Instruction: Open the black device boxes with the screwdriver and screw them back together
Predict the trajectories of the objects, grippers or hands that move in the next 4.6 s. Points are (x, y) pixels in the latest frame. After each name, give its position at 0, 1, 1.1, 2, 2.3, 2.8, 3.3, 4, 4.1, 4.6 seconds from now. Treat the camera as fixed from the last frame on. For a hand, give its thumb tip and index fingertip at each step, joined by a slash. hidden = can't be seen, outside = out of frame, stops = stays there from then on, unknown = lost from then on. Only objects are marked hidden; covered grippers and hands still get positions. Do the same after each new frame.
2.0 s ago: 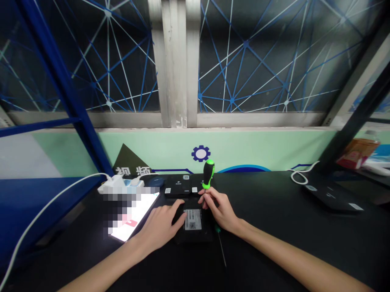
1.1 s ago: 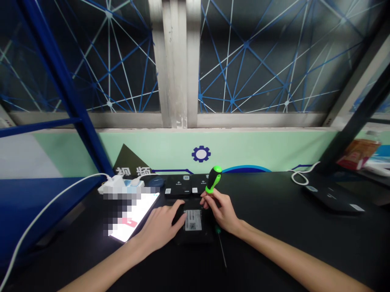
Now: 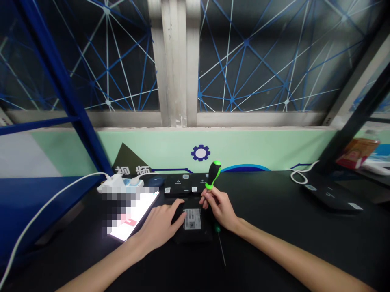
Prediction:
left hand: (185, 211)/(183, 202) (185, 211)/(183, 202) (185, 211)/(183, 202) (185, 211)/(183, 202) (185, 211)/(183, 203) (185, 211)/(184, 203) (185, 211)/(183, 202) (184, 212)/(181, 204) (183, 211)/(177, 207) (183, 211)/(168, 224)

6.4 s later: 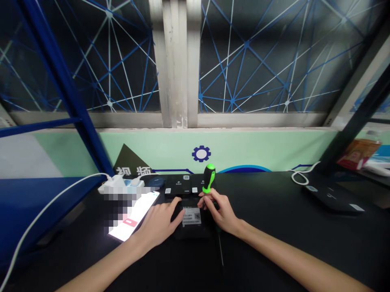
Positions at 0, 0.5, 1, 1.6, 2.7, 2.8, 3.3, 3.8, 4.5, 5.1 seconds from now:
bright green and black screwdriver: (207, 188) (207, 189) (206, 191) (204, 189) (202, 187) (203, 188) (204, 188) (205, 188) (221, 179) (228, 214)
right hand: (205, 198)/(200, 198) (202, 199)/(203, 202) (200, 202)/(203, 204) (201, 203)/(199, 202) (202, 202)/(200, 198) (201, 202)/(200, 200) (203, 202)/(199, 202) (202, 201)/(200, 201) (217, 185)/(221, 198) (234, 221)/(242, 230)

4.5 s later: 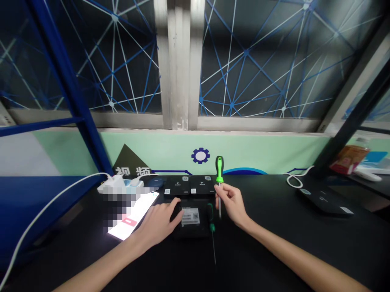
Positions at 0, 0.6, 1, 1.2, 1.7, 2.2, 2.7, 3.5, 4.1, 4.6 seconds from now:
bright green and black screwdriver: (219, 181) (226, 215) (228, 220) (227, 220) (231, 220) stops
black device box: (191, 218) (192, 221) (195, 221) (195, 221) (195, 222) (196, 221) (193, 219) (193, 208) (191, 218) (186, 223)
left hand: (182, 209)/(180, 202) (183, 212)/(181, 204) (186, 213)/(183, 205) (186, 214)/(183, 204) (186, 213)/(182, 204) (178, 206)/(182, 205) (180, 202)/(181, 203) (180, 206)/(183, 199) (186, 240)/(190, 209) (188, 229)/(187, 207)
right hand: (216, 187)/(219, 199) (231, 221)/(238, 230) (219, 203)/(217, 201) (212, 204)/(211, 202) (217, 208)/(215, 210) (208, 229)/(202, 203) (202, 242)/(195, 201) (204, 210)/(202, 196) (202, 245)/(197, 225) (212, 214)/(204, 219)

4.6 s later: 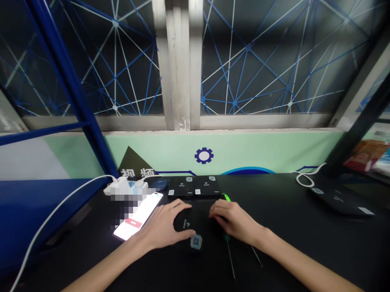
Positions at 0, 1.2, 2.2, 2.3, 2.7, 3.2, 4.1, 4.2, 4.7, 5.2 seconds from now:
black device box: (191, 225) (196, 222) (207, 183) stops
black device box: (181, 187) (181, 187) (181, 187) (181, 187) (181, 195) (183, 211) (191, 224) (192, 224) (195, 219) (195, 214)
left hand: (193, 231)/(192, 208) (174, 211)/(173, 219) (184, 212)/(187, 192) (185, 213)/(187, 192) (185, 208)/(186, 207) (185, 210)/(186, 202) (189, 215)/(191, 201) (188, 213)/(188, 197) (187, 209)/(187, 196) (188, 213)/(196, 207)
right hand: (217, 216)/(210, 221) (203, 250)/(193, 207) (213, 195)/(207, 178) (212, 195)/(206, 178) (211, 195)/(206, 180) (215, 200)/(209, 198) (205, 248)/(199, 206) (206, 247)/(199, 204) (208, 218)/(203, 196) (211, 222)/(204, 210)

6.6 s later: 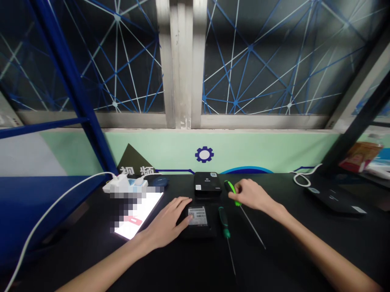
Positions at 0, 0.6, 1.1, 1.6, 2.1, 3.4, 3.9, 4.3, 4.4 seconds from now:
bright green and black screwdriver: (239, 204) (226, 186) (210, 184) (208, 187) (213, 186) (211, 189) (211, 187) stops
right hand: (231, 194)/(243, 199) (232, 183)/(228, 182) (210, 186)/(212, 186) (203, 197)/(208, 195) (208, 195)/(207, 199) (205, 198)/(209, 201) (205, 199)/(207, 199) (206, 196)/(205, 195) (205, 198)/(208, 195)

